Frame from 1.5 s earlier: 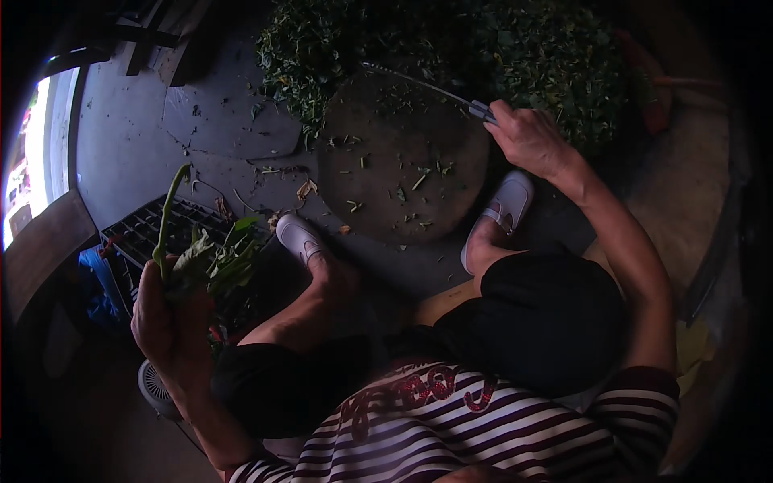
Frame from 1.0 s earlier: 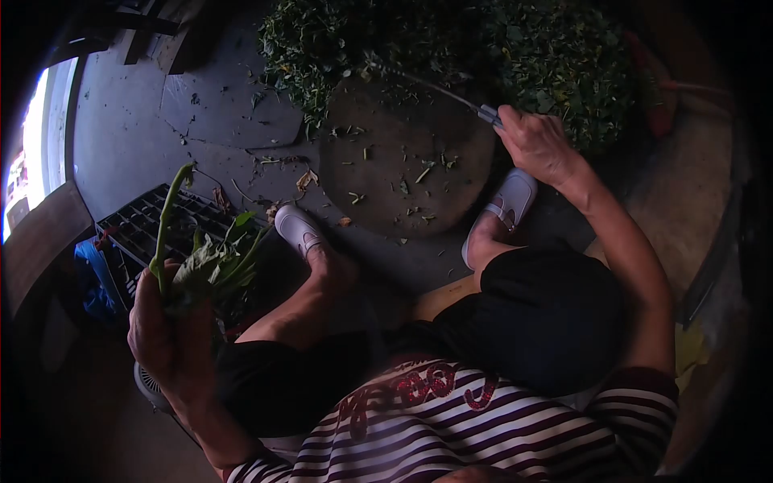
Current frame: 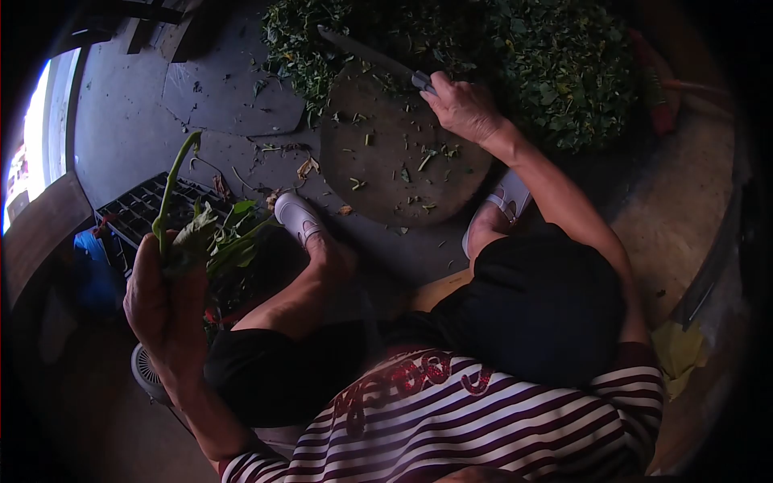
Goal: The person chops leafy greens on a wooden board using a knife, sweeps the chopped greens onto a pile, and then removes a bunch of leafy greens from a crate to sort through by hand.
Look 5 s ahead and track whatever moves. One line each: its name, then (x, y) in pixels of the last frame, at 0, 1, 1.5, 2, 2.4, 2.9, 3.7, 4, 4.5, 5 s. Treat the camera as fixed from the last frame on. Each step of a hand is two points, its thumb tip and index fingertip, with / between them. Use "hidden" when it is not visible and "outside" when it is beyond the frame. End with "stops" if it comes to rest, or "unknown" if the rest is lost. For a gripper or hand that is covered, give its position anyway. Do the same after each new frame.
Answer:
metal cleaver: (380, 60) (377, 124) (402, 106) (416, 138) (405, 96) (409, 64) (404, 104) (413, 100) stops
small bunch of leafy stems: (175, 235) hidden hidden hidden (173, 240) (206, 196) (157, 174) (98, 192) (279, 227) (461, 235)
loose bits of chopped greens: (399, 127) (392, 156) (403, 93) (404, 83) (431, 35) (447, 23) hidden hidden hidden hidden
right hand: (426, 93)/(440, 90) (442, 157)/(448, 143) (464, 130)/(468, 119) (480, 129)/(483, 117) (469, 105)/(480, 95) (479, 84)/(491, 73) (434, 110)/(424, 97) (166, 243)/(226, 194) outside/(296, 168) (582, 62)/(498, 176)

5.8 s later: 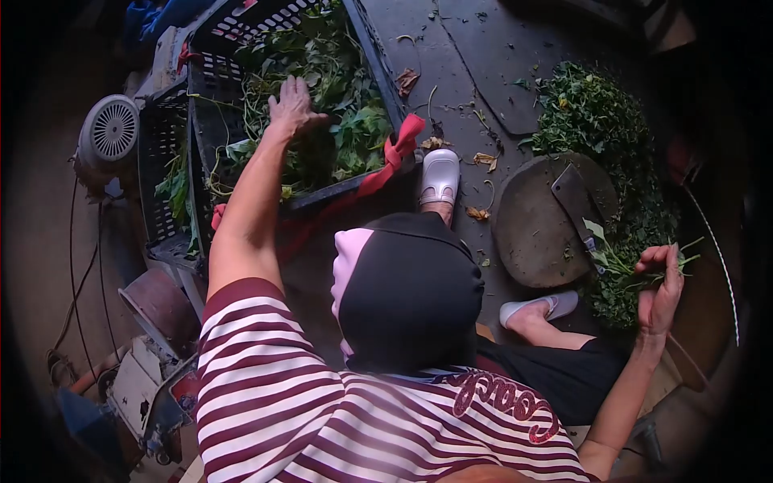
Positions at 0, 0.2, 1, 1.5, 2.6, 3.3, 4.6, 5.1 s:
small bunch of leafy stems: (638, 266) (637, 266) (634, 273) (631, 277) (634, 282) (642, 288) (664, 328) (666, 333)
large bunch of leafy vines: (316, 106) (316, 106) (317, 107) (324, 102) (321, 108) (319, 106) (312, 97) (471, 143)
left hand: (324, 119)/(298, 77) (297, 104)/(278, 70) (300, 128)/(306, 101) (316, 152)/(316, 113) (319, 148)/(293, 95) (286, 113)/(316, 143) (203, 60)/(185, 18) (361, 94)/(358, 41)
right hand: (676, 249)/(660, 258) (672, 247)/(656, 256) (670, 255)/(651, 266) (673, 262)/(652, 277) (678, 271)/(658, 283) (687, 279)/(665, 293) (704, 324)/(681, 335) (701, 328)/(678, 337)

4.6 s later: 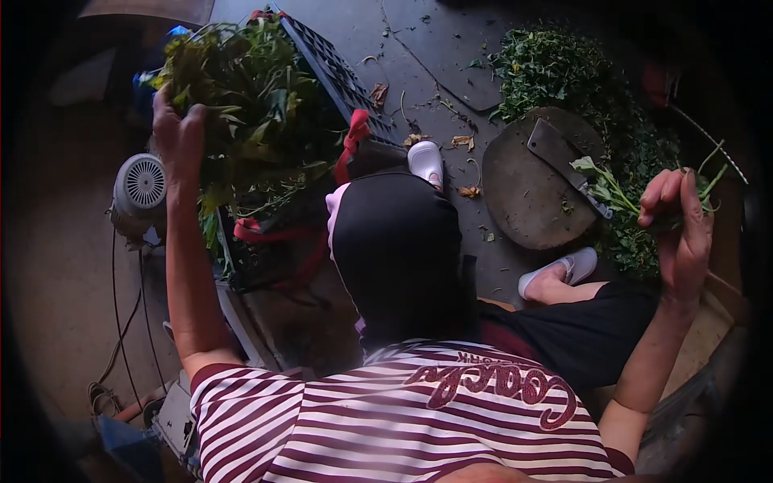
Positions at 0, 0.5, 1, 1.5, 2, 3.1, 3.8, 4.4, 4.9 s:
small bunch of leafy stems: (643, 203) (652, 210) (655, 213) (658, 215) (665, 221) (680, 156) (664, 141) (684, 151) (682, 158)
large bunch of leafy vines: (248, 103) (312, 95) (325, 85) (327, 70) (363, 88) (333, 99) (326, 109) (290, 121) (304, 124)
left hand: (203, 104)/(187, 82) (310, 104)/(295, 71) (337, 143)/(348, 106) (331, 91)/(330, 46) (348, 113)/(341, 92) (313, 44)/(292, 45) (367, 36)/(313, 30) (271, 70)/(276, 76) (311, 45)/(302, 62)

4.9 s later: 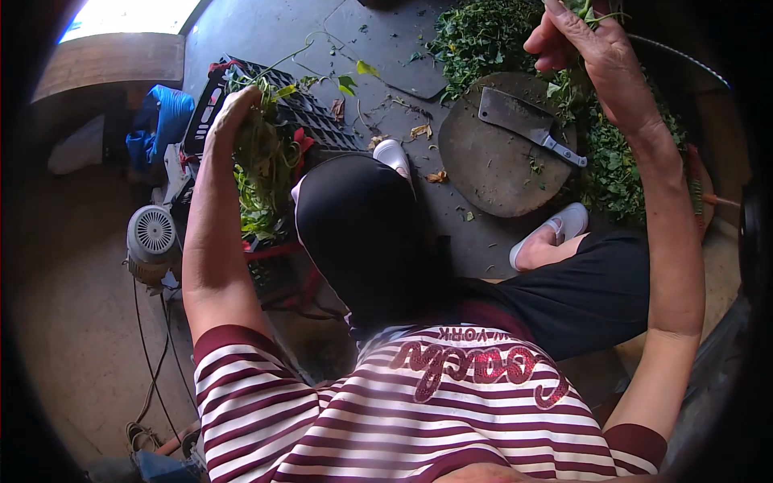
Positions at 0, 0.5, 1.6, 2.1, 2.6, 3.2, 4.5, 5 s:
small bunch of leafy stems: (577, 46) (569, 49) (589, 39) (585, 35) (595, 14) (555, 16) (523, 28) (526, 12)
large bunch of leafy vines: (263, 151) (257, 158) (228, 79) (279, 53) (432, 52) (461, 57) (486, 73) (495, 72)
left hand: (251, 85)/(250, 101) (261, 113)/(249, 123) (140, 72)/(136, 67) outside (424, 13)/(418, 6) (443, 13)/outside (478, 41)/(499, 26) (480, 25)/(495, 1)
right hand: (553, 13)/(538, 37) (550, 14)/(534, 31) (553, 6)/(530, 10) outside outside (519, 20)/outside (506, 29)/(504, 9) (525, 5)/outside

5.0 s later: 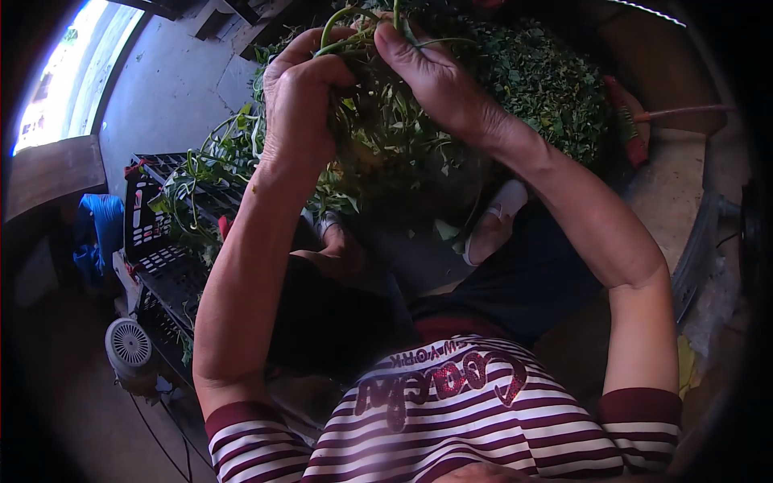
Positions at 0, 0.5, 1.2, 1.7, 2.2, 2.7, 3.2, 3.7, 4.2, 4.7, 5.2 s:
large bunch of leafy vines: (374, 115) (366, 114) (367, 142) (358, 137) (379, 119) (376, 126) (372, 127) (375, 133) (384, 123) (384, 120) (396, 130)
left hand: (344, 69)/(355, 33) (329, 57)/(334, 25) (341, 68)/(353, 35) (301, 71)/(300, 35) (272, 111)/(262, 113) (223, 124)/(227, 128) (228, 124)/(239, 122) (249, 125)/(249, 118) (229, 109)/(232, 97) (226, 118)/(231, 107) (221, 123)/(226, 116)
right hand: (383, 29)/(355, 30) (347, 88)/(340, 52) (343, 138)/(332, 55) (385, 81)/(385, 32) (475, 15)/outside outside outside (497, 5)/outside (502, 4)/outside outside (492, 28)/(480, 8)

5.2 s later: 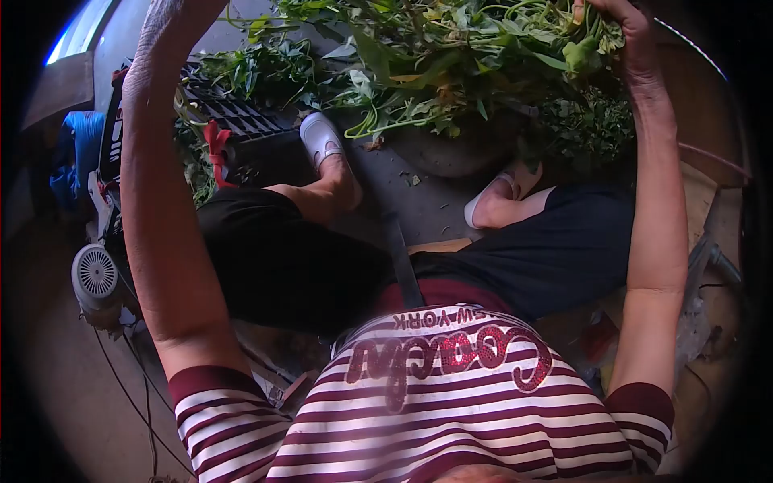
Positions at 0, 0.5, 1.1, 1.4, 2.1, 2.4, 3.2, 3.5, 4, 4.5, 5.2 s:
large bunch of leafy vines: (465, 54) (453, 47) (455, 47) (458, 52) (452, 61) (462, 53) (481, 50) (482, 51) (477, 51) (474, 53) (472, 73)
left hand: (245, 2)/outside outside (354, 85)/(352, 87) (367, 104)/(365, 103) (334, 97)/(332, 89) (295, 38)/(298, 40) (280, 18)/(277, 30) (276, 23)/(281, 28) (274, 8)/(272, 13) (277, 10)/(282, 8) (287, 39)/(288, 38)
right hand: (593, 1)/outside outside (557, 2)/outside (551, 8)/(549, 3) (543, 13)/(539, 6) (579, 6)/(574, 3) outside outside outside (602, 7)/outside (569, 55)/(561, 18)

